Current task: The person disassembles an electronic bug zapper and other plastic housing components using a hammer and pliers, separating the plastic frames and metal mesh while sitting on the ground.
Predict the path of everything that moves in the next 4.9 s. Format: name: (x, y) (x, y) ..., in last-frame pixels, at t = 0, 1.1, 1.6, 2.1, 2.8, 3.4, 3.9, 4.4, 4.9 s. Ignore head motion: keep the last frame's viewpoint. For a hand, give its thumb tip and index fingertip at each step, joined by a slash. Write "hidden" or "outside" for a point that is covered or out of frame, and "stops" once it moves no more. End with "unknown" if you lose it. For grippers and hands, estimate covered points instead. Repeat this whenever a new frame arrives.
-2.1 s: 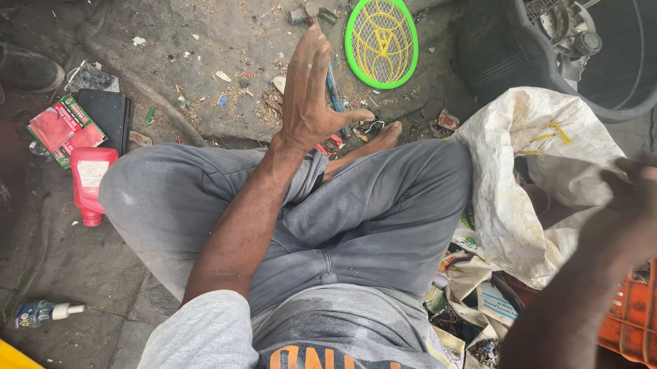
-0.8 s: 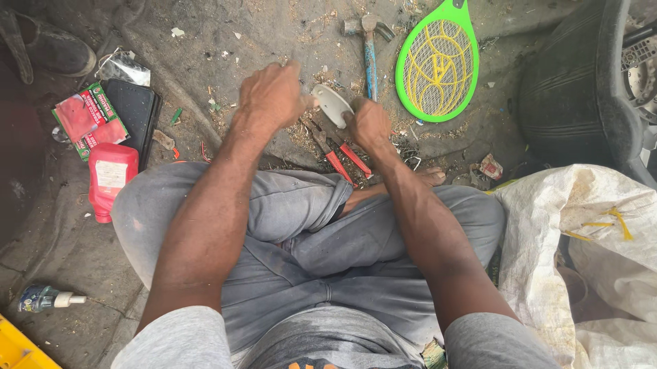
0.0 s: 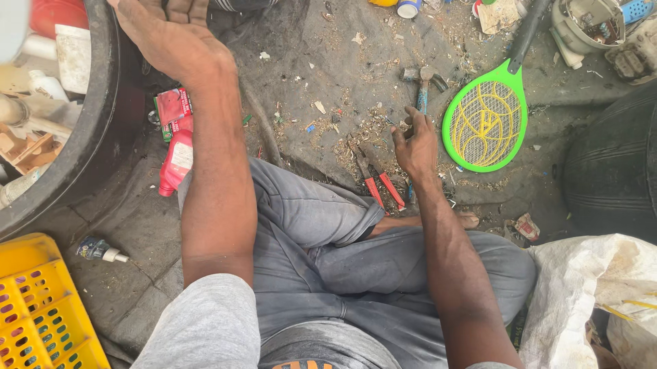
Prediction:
green bug zapper racket with black handle: (497, 94) (498, 83) (384, 63) (374, 70) (389, 75) (384, 83) (391, 85) (394, 91) (401, 82)
blue-handled claw hammer: (421, 108) (421, 108) (426, 126) (475, 108) (555, 85) (479, 68) outside (356, 104) (471, 81)
left hand: outside (398, 100)/(426, 38) (347, 102)/(340, 87) (348, 97)/(339, 88) (355, 95)/(348, 95) (356, 99)/(351, 98) (358, 106)/(354, 100) (365, 86)/(355, 92) (367, 98)/(363, 90)
right hand: (394, 130)/(410, 107) (589, 162)/(608, 151) (415, 158)/(432, 156) (465, 136)/(461, 140) (525, 117)/(508, 124) (459, 101)/(456, 124) outside (370, 151)/(385, 155) (461, 109)/(451, 135)

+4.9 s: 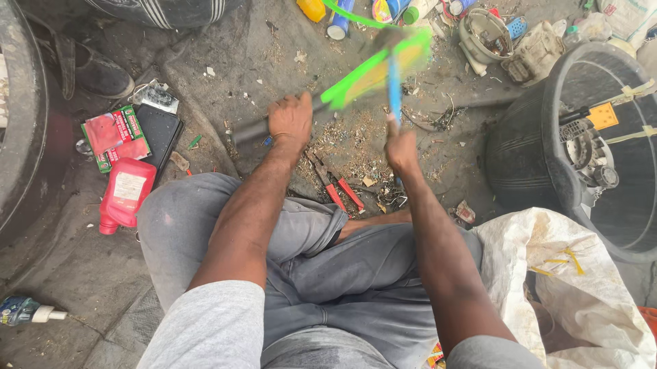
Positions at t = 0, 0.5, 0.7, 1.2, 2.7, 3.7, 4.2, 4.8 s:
green bug zapper racket with black handle: (334, 96) (335, 102) (340, 99) (339, 100) (340, 96) (326, 94) (313, 92) (313, 92)
blue-handled claw hammer: (394, 92) (433, 99) (476, 130) (459, 166) stops
yellow plastic racket grid: hidden (391, 120) (391, 120) (406, 103) (438, 156) (460, 158) stops
fine oval wire mesh: hidden hidden hidden hidden hidden (380, 194) (397, 130) (379, 126)
oval metal mesh sheet: hidden (397, 84) (417, 81) hidden (415, 114) stops
left hand: (305, 112)/(300, 105) (310, 114)/(308, 110) (309, 110)/(307, 105) (313, 131)/(306, 116) (309, 120)/(305, 106) (298, 119)/(289, 106) (387, 172)/(405, 115) (357, 145)/(350, 142)
right hand: (390, 117)/(385, 140) (425, 127)/(412, 147) (435, 140)/(442, 149) (406, 139)/(440, 117) (472, 126)/(489, 129) (372, 157)/(387, 160) (414, 128)/(417, 112) (394, 141)/(425, 111)

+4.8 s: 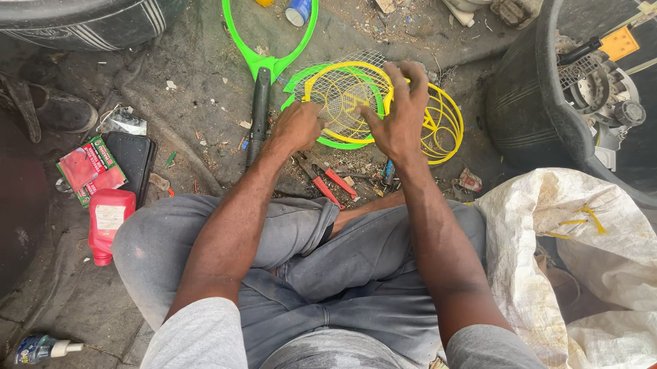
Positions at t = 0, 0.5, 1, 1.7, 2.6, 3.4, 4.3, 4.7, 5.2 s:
green bug zapper racket with black handle: (263, 82) (263, 82) (263, 82) (266, 76) (280, 53) (249, 63) (271, 70) (272, 70) (246, 147)
yellow plastic racket grid: (431, 123) (431, 123) (431, 123) (431, 123) (431, 123) (407, 124) (415, 114) (444, 56) (263, 63)
yellow plastic racket grid: (348, 103) (348, 103) (348, 103) (348, 103) (357, 106) (408, 113) (415, 109) (446, 51) (267, 60)
green plastic racket rim: (333, 107) (333, 107) (333, 107) (333, 107) (339, 109) (393, 113) (427, 105) (461, 55) (279, 59)
fine oval wire mesh: (344, 103) (326, 105) (355, 96) hidden hidden hidden hidden hidden hidden
oval metal mesh sheet: (347, 82) (347, 82) (347, 82) (347, 82) (347, 82) (278, 121) (324, 124) stops
oval metal mesh sheet: hidden hidden hidden hidden (289, 20) (192, 39) (207, 37) stops
left hand: (328, 127)/(321, 125) (316, 101)/(316, 89) (343, 101)/(333, 77) (279, 86)/(259, 91) (256, 45)/(260, 42) (193, 83)/(197, 94) (289, 83)/(277, 79) (297, 72)/(285, 70) (229, 67)/(214, 45)
right hand: (361, 116)/(383, 77) (322, 141)/(335, 108) (363, 102)/(372, 97) outside (327, 161)/(336, 118) (426, 97)/(426, 101) (438, 125)/(442, 127) (455, 76)/(466, 71) (340, 92)/(349, 75)

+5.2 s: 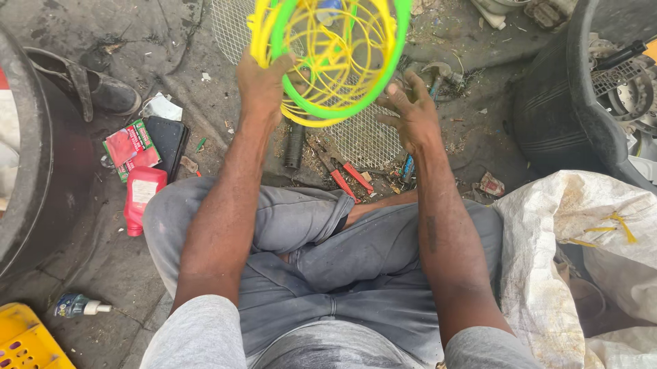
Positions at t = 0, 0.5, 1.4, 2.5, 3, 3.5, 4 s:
green bug zapper racket with black handle: (295, 138) (295, 138) (358, 82) (356, 148) (330, 96) (314, 99) (308, 113)
yellow plastic racket grid: (323, 59) outside stops
yellow plastic racket grid: (326, 56) outside stops
green plastic racket rim: (339, 56) outside stops
green plastic racket hoop: hidden hidden hidden (419, 106) (596, 72) (532, 78) (379, 109)
oval metal mesh sheet: (364, 133) (364, 133) (381, 125) hidden (424, 108) (367, 96) (367, 96)
oval metal mesh sheet: (236, 31) (236, 31) (370, 13) (505, 85) (345, 28) (245, 56) (245, 56)
left hand: (290, 60)/(278, 40) (193, 50)/(184, 44) (341, 108)/(335, 84) (355, 149)/(359, 140) (339, 110)/(326, 95) (331, 100)/(312, 84) (335, 66)/(337, 71)
right hand: (390, 93)/(401, 78) (389, 96)/(395, 86) (417, 66)/(435, 51) (403, 109)/(396, 123) (485, 108)/(485, 84) (567, 99)/(546, 76) (434, 102)/(421, 106)

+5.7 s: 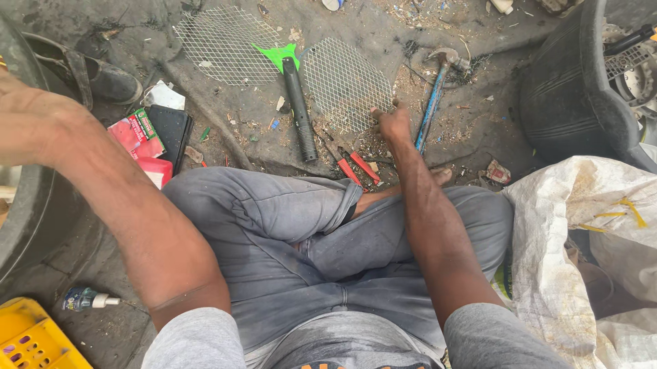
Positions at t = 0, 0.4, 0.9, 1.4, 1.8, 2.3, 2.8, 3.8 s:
green bug zapper racket with black handle: (297, 103) (297, 95) (311, 81) (305, 101) (349, 80) (362, 74) (347, 90) (314, 95)
oval metal mesh sheet: (347, 84) (351, 67) (457, 47) (461, 91) (448, 111) (448, 111) (448, 111) (437, 105)
oval metal mesh sheet: (231, 45) (231, 45) (317, 18) (328, 30) (377, 49) (389, 125) (411, 120) (458, 87)
left hand: outside (309, 95)/(286, 88) (290, 106)/(282, 92) (283, 100)/(282, 93) (321, 104)/(320, 82) (350, 121)/(351, 110) (326, 99)/(319, 87) (298, 113)/(293, 95)
right hand: (375, 109)/(390, 103) (378, 95)/(381, 94) (509, 45)/(512, 44) (495, 94)/(503, 89) (441, 92)/(489, 54) (404, 120)/(383, 102) (404, 100)/(432, 102) (463, 86)/(468, 97)

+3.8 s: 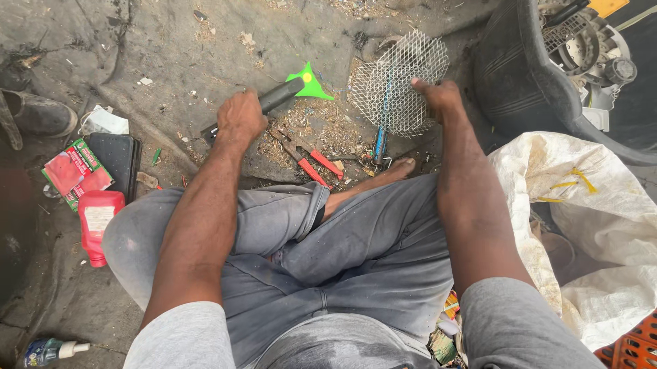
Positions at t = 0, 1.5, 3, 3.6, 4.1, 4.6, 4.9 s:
green bug zapper racket with black handle: (272, 100) (260, 123) stops
oval metal mesh sheet: (395, 94) (317, 76) (321, 93) (330, 104) (325, 108) (330, 108) (327, 123)
left hand: (258, 121)/(250, 104) (336, 124)/(299, 81) (328, 125)/(320, 86) (330, 123)/(315, 84) (326, 127)/(315, 94) (317, 121)/(311, 111) (313, 122)/(308, 114)
right hand: (418, 72)/(426, 82) (341, 137)/(319, 96) (332, 125)/(331, 87) (335, 124)/(343, 94) (331, 121)/(344, 99) (334, 126)/(339, 87) (328, 112)/(334, 92)

